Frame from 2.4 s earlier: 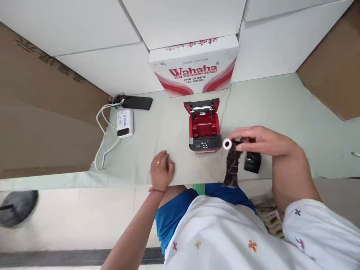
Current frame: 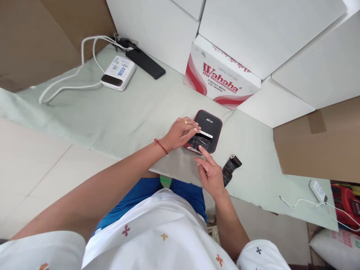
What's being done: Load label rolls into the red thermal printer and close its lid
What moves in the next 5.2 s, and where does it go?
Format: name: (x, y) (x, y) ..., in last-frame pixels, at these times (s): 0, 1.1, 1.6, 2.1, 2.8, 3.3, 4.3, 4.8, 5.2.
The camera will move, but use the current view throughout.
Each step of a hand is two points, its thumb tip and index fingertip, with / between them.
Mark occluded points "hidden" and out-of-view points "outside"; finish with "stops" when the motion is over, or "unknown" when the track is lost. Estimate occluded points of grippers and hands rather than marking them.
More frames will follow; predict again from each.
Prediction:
black label roll with white core: hidden (182, 130) (172, 130) (207, 167) (225, 152) stops
black label roll with white core: (231, 168) (231, 168) (231, 168) (231, 168) (232, 168) (210, 130) (204, 133) stops
left hand: (196, 129)/(201, 134) (191, 132)/(191, 118) (192, 132)/(190, 116) (191, 132)/(192, 118) (148, 118)/(148, 108) (148, 120)/(150, 108) (176, 110)/(185, 96) (190, 137)/(204, 135) (192, 131)/(202, 125)
right hand: (200, 164)/(191, 160) (216, 129)/(212, 128) (209, 133)/(208, 125) (218, 157)/(220, 153) (236, 169)/(234, 166) (211, 136)/(208, 130) (230, 126)/(227, 108) (216, 147)/(205, 135) (214, 152)/(203, 138)

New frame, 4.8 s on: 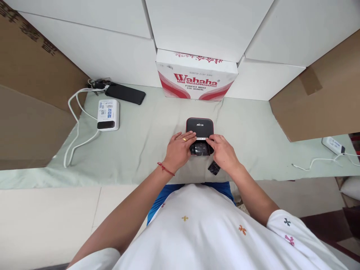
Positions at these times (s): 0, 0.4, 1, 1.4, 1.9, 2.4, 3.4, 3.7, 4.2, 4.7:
black label roll with white core: (214, 167) (214, 167) (214, 167) (214, 167) (214, 167) (214, 167) (198, 142) (196, 140) stops
black label roll with white core: (198, 139) (198, 139) (198, 138) (198, 139) (215, 142) (219, 146) (209, 164) stops
left hand: (188, 147)/(200, 140) (188, 142)/(195, 133) (188, 144)/(179, 122) (186, 142)/(184, 130) stops
right hand: (215, 147)/(201, 139) (214, 152)/(200, 144) (209, 158)/(197, 156) (195, 135)/(196, 130) (218, 141)/(216, 134) (219, 146)/(221, 139) (201, 136)/(197, 131) (193, 137)/(194, 131) (210, 116)/(205, 103) (208, 125)/(200, 117)

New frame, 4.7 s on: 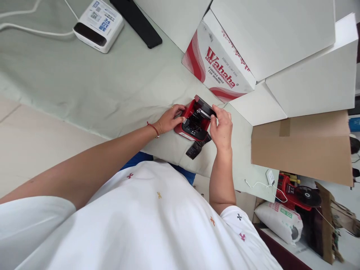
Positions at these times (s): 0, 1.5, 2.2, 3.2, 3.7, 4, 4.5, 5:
black label roll with white core: (195, 124) hidden (200, 117) (217, 150) (219, 153) stops
black label roll with white core: (197, 148) (197, 148) (197, 148) (197, 148) (195, 151) (210, 141) (195, 126) (193, 122)
left hand: (183, 120)/(185, 110) (185, 119)/(187, 107) (186, 121)/(187, 105) (181, 115)/(184, 118) stops
right hand: (214, 115)/(209, 105) (199, 140)/(189, 129) (200, 138)/(192, 130) (219, 147)/(221, 146) (201, 140)/(204, 137) (215, 137)/(212, 132) (194, 121)/(197, 116) (189, 137)/(184, 129)

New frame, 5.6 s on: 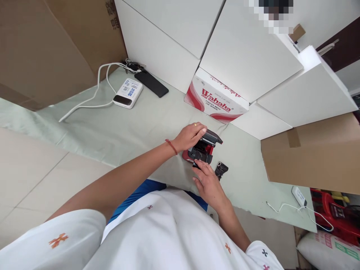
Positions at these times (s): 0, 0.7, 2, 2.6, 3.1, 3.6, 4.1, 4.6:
black label roll with white core: (221, 170) (221, 170) (221, 170) (221, 170) (222, 176) (222, 163) (200, 148) (203, 148)
black label roll with white core: (200, 152) hidden (199, 148) (223, 166) (191, 179) stops
left hand: (205, 129)/(208, 132) (194, 146)/(198, 147) (186, 146)/(189, 145) (186, 146)/(188, 146) (185, 145)/(188, 145) (185, 146)/(188, 145) (186, 146)/(188, 147) (184, 132)/(188, 131)
right hand: (195, 177)/(189, 169) (213, 165)/(206, 150) (196, 144)/(199, 139) (220, 162)/(218, 161) (218, 167)/(220, 162) (214, 161)/(209, 153) (197, 145)/(198, 140) (200, 172)/(193, 161)

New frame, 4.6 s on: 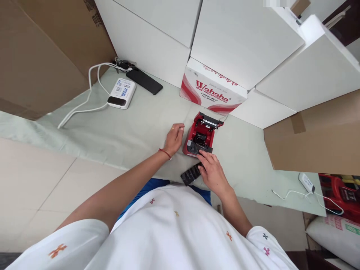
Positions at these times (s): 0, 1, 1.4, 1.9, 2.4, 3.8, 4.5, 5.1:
black label roll with white core: (199, 142) hidden hidden hidden (205, 139) (217, 166) stops
black label roll with white core: (192, 174) (192, 174) (192, 174) (192, 174) (192, 174) (195, 171) (201, 146) (199, 141)
left hand: (181, 127)/(186, 127) (196, 136)/(198, 142) (193, 140)/(198, 141) (193, 141)/(186, 117) (189, 141)/(188, 125) (181, 146)/(187, 140) stops
right hand: (200, 166)/(193, 156) (199, 171)/(193, 166) (200, 171)/(194, 166) (201, 173)/(195, 167) (205, 157)/(199, 148) (203, 167)/(205, 162) (206, 139)/(203, 135) (202, 136)/(199, 130)

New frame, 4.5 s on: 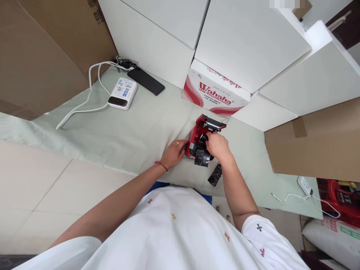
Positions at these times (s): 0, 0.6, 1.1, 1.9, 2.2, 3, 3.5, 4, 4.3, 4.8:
black label roll with white core: (203, 149) (201, 144) (202, 144) (204, 153) hidden hidden hidden (202, 146) (199, 146) (211, 150)
left hand: (183, 149)/(190, 143) (182, 149)/(190, 143) (182, 144)/(187, 140) (197, 142)/(201, 143) (195, 143)/(200, 144) (192, 141)/(200, 140) (194, 145)/(191, 123) (190, 142)/(187, 125) (176, 131)/(177, 124) (175, 134)/(179, 128)
right hand: (209, 142)/(205, 138) (204, 139)/(201, 133) (199, 161)/(193, 153) (191, 181)/(185, 170) (215, 155)/(211, 140) (216, 161)/(203, 147) (207, 173)/(195, 156) (213, 151)/(205, 145) (200, 142)/(200, 138) (217, 148)/(216, 145)

